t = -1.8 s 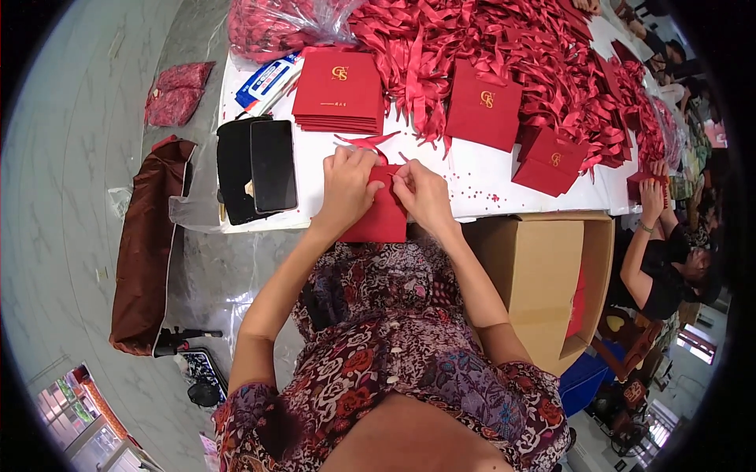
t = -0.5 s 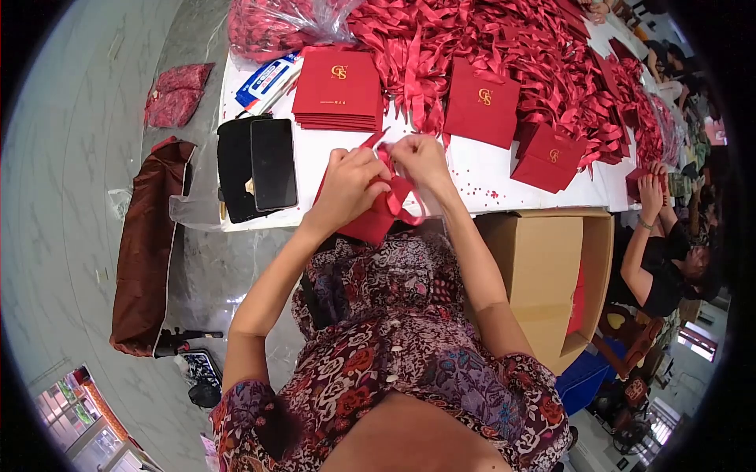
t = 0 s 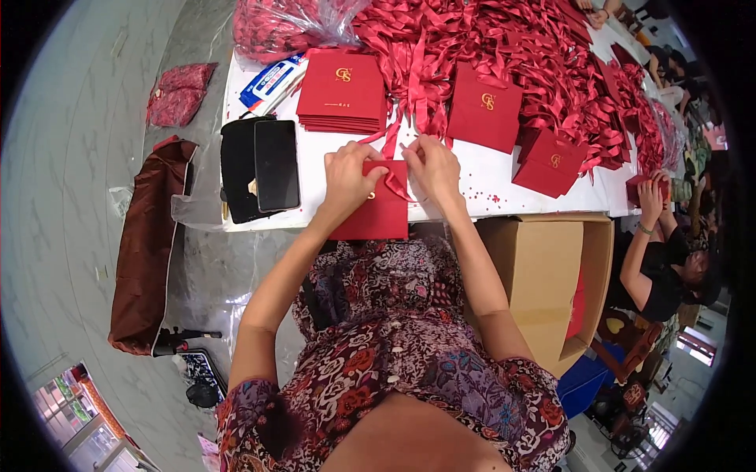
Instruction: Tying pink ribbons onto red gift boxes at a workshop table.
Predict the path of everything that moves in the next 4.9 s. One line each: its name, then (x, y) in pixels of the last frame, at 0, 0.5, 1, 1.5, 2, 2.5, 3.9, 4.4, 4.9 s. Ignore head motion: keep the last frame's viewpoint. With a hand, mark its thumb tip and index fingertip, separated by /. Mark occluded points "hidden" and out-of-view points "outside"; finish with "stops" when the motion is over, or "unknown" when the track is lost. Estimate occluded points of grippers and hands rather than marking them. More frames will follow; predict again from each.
red paper gift bag with gold logo: (372, 203) (372, 208) (378, 208) (390, 208) (391, 210) (387, 216) (390, 219) (391, 205) (385, 205)
pink satin ribbon: (399, 186) (373, 174) (377, 181) (379, 182) (381, 175) (408, 206) (396, 201) (399, 192) (390, 168)
left hand: (385, 170)/(376, 162) (354, 186)/(348, 166) (360, 178)/(360, 169) (365, 177)/(368, 170) (377, 181)/(369, 171) (378, 183)/(377, 177) (382, 159)/(381, 159) (385, 195)/(378, 170) (377, 193)/(369, 170)
right hand: (406, 152)/(416, 151) (372, 180)/(376, 177) (373, 181)/(381, 181) (373, 180)/(383, 181) (387, 169)/(388, 166) (377, 171)/(378, 175) (390, 158)/(389, 156) (410, 137)/(411, 139) (429, 135)/(430, 123)

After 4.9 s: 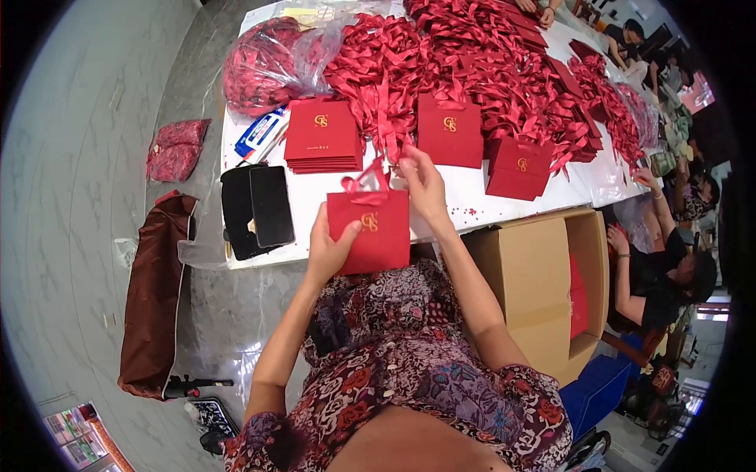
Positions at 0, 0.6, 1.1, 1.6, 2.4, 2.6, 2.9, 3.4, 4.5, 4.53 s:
red paper gift bag with gold logo: (370, 232) (449, 135) (447, 135) (446, 138) (446, 138) (450, 136) (450, 134) (452, 141) stops
red paper gift bag with gold logo: (321, 129) (321, 129) (321, 129) (320, 133) (320, 135) (320, 135) (320, 135) (320, 135) (360, 219) (360, 218)
pink satin ribbon: (370, 198) (459, 103) (450, 109) (449, 113) (449, 113) (453, 113) stops
left hand: (361, 223)/(352, 203) (347, 174)/(335, 154) (328, 173)/(324, 142) (323, 172)/(328, 148) (362, 188)/(370, 170) (407, 197)/(413, 183) (403, 185)/(392, 155) (354, 179)/(351, 151) (369, 232)/(368, 206) (367, 224)/(364, 198)
right hand: (403, 165)/(403, 154) (467, 151)/(485, 135) (453, 148)/(482, 129) (425, 182)/(422, 175) (417, 171)/(419, 154) (422, 163)/(434, 133) (428, 162)/(437, 132) (412, 166)/(406, 158) (456, 187)/(454, 179) (444, 187)/(440, 180)

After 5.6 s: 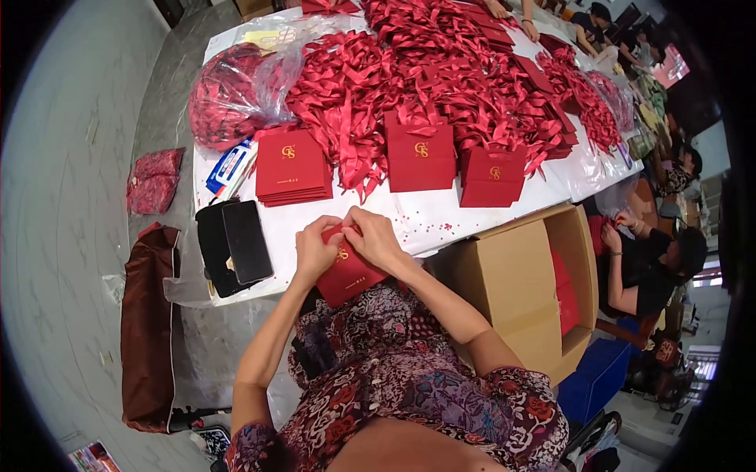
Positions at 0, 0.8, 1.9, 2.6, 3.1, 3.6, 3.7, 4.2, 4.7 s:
red paper gift bag with gold logo: (347, 264) (341, 258) (334, 245) (334, 248) (343, 254) (352, 253) (353, 253) (351, 259) (350, 260)
pink satin ribbon: (351, 227) (382, 261) (353, 224) (341, 232) (374, 220) (330, 229) (331, 232) (338, 247) (341, 242)
left hand: (336, 234)/(337, 223) (356, 235)/(349, 228) (336, 245)/(337, 245) (309, 227)/(302, 215) (322, 235)/(317, 224) (321, 235)/(318, 231) (324, 234)/(319, 231) (325, 237)/(321, 232) (333, 241)/(325, 233)
right hand: (345, 230)/(351, 224) (349, 207)/(354, 212) (365, 202)/(379, 207) (332, 238)/(335, 231) (331, 233)/(336, 228) (331, 235)/(338, 229) (331, 239)/(335, 231) (338, 228)/(338, 220) (341, 231)/(345, 227)

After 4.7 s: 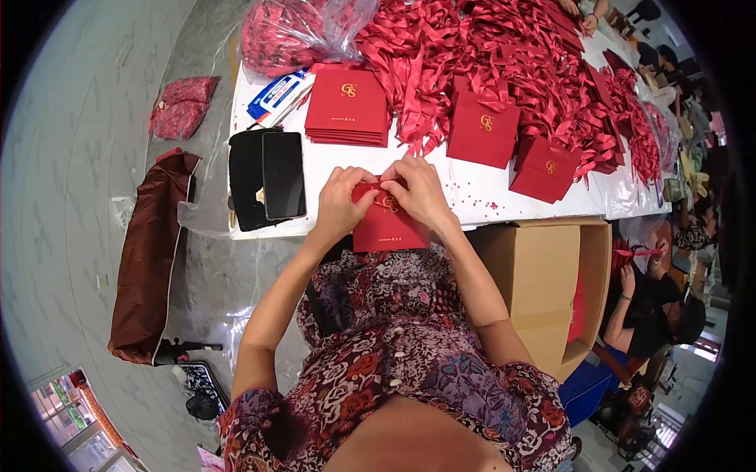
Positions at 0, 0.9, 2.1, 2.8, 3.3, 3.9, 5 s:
red paper gift bag with gold logo: (390, 216) (385, 221) (378, 230) (384, 229) (376, 203) (345, 195) (380, 203)
pink satin ribbon: (384, 196) (394, 207) (389, 194) (394, 206) (407, 180) (359, 151) (371, 147)
pink satin ribbon: hidden hidden hidden hidden hidden (418, 148) (412, 177)
left hand: (376, 193)/(370, 183) (374, 201)/(373, 194) (372, 166)/(365, 164) (367, 181)/(363, 173) (373, 220)/(364, 206) (339, 224)/(345, 189) (382, 187)/(379, 161)
right hand: (386, 184)/(391, 180) (374, 184)/(371, 187) (393, 162)/(402, 164) (400, 160)/(406, 161) (421, 136)/(421, 143) (425, 154)/(423, 146) (412, 175)/(414, 172)

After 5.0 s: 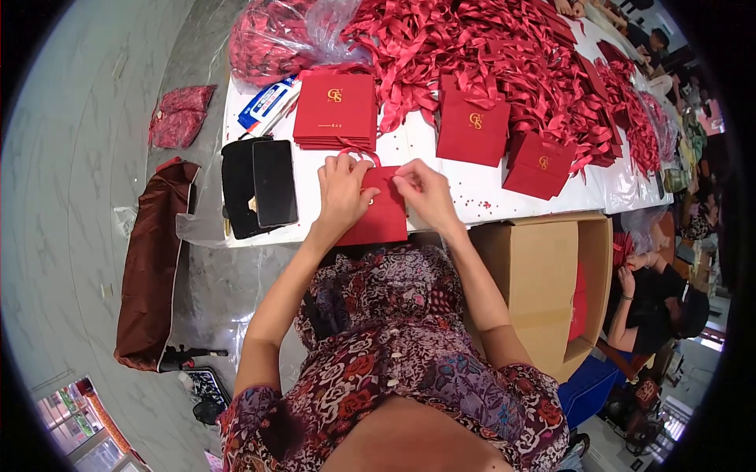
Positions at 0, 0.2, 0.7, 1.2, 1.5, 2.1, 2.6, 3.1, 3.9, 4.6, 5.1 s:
pink satin ribbon: (359, 152) (354, 153) (352, 154) (353, 155) (365, 157) (374, 166) (387, 147) stops
pink satin ribbon: (402, 179) (392, 181) (390, 182) (389, 180) (400, 192) (423, 226) (408, 190) (402, 208) (393, 197) (393, 184) (389, 179)
left hand: (373, 191)/(368, 165) (375, 189)/(370, 170) (377, 186)/(373, 171) (377, 187)/(375, 175) (380, 192)/(383, 179) (393, 200)/(392, 190) (385, 177)/(377, 167) (415, 208)/(413, 187) (386, 196)/(400, 191) (395, 197)/(411, 199) (347, 187)/(341, 165)
right hand: (401, 178)/(403, 175) (388, 183)/(394, 180) (386, 181)/(394, 178) (384, 184)/(392, 182) (392, 178)/(396, 175) (396, 159)/(400, 167) (412, 202)/(419, 191) (383, 176)/(393, 179) (406, 205)/(402, 194) (396, 232)/(396, 223) (381, 194)/(382, 186)

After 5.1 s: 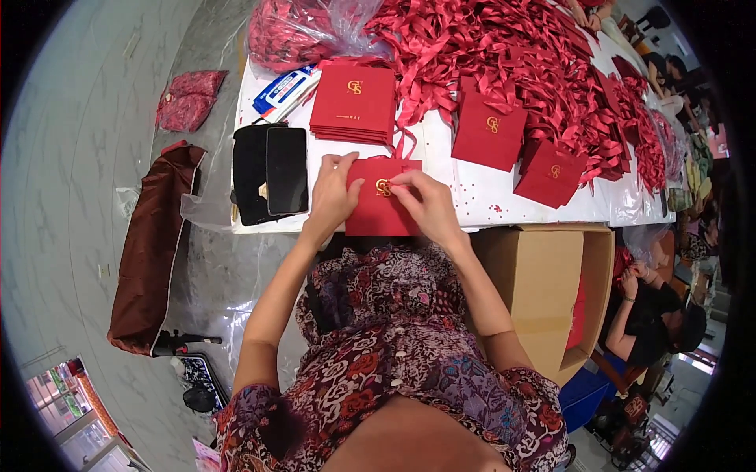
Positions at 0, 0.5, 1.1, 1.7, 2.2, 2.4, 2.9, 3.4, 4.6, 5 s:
red paper gift bag with gold logo: (383, 198) (390, 205) (399, 207) (400, 209) (404, 213) (403, 210) (404, 210) (400, 218) stops
pink satin ribbon: (405, 175) (387, 169) (390, 174) (388, 176) (385, 179) (386, 180) (433, 189) (412, 217) (403, 189) (405, 186)
left hand: (360, 179)/(356, 157) (371, 180)/(370, 169) (372, 179)/(371, 168) (374, 183)/(378, 172) (374, 183)/(378, 176) (375, 181)/(380, 172) (381, 183)/(377, 176) (384, 191)/(389, 186) (387, 166)/(379, 165) (389, 159)/(387, 160)
right hand: (395, 189)/(397, 181) (384, 181)/(391, 179) (385, 184)/(393, 181) (387, 186)/(396, 181) (388, 190)/(396, 187) (388, 188)/(396, 183) (390, 190)/(393, 185) (391, 182)/(389, 183) (405, 167)/(419, 167) (414, 160)/(424, 162)

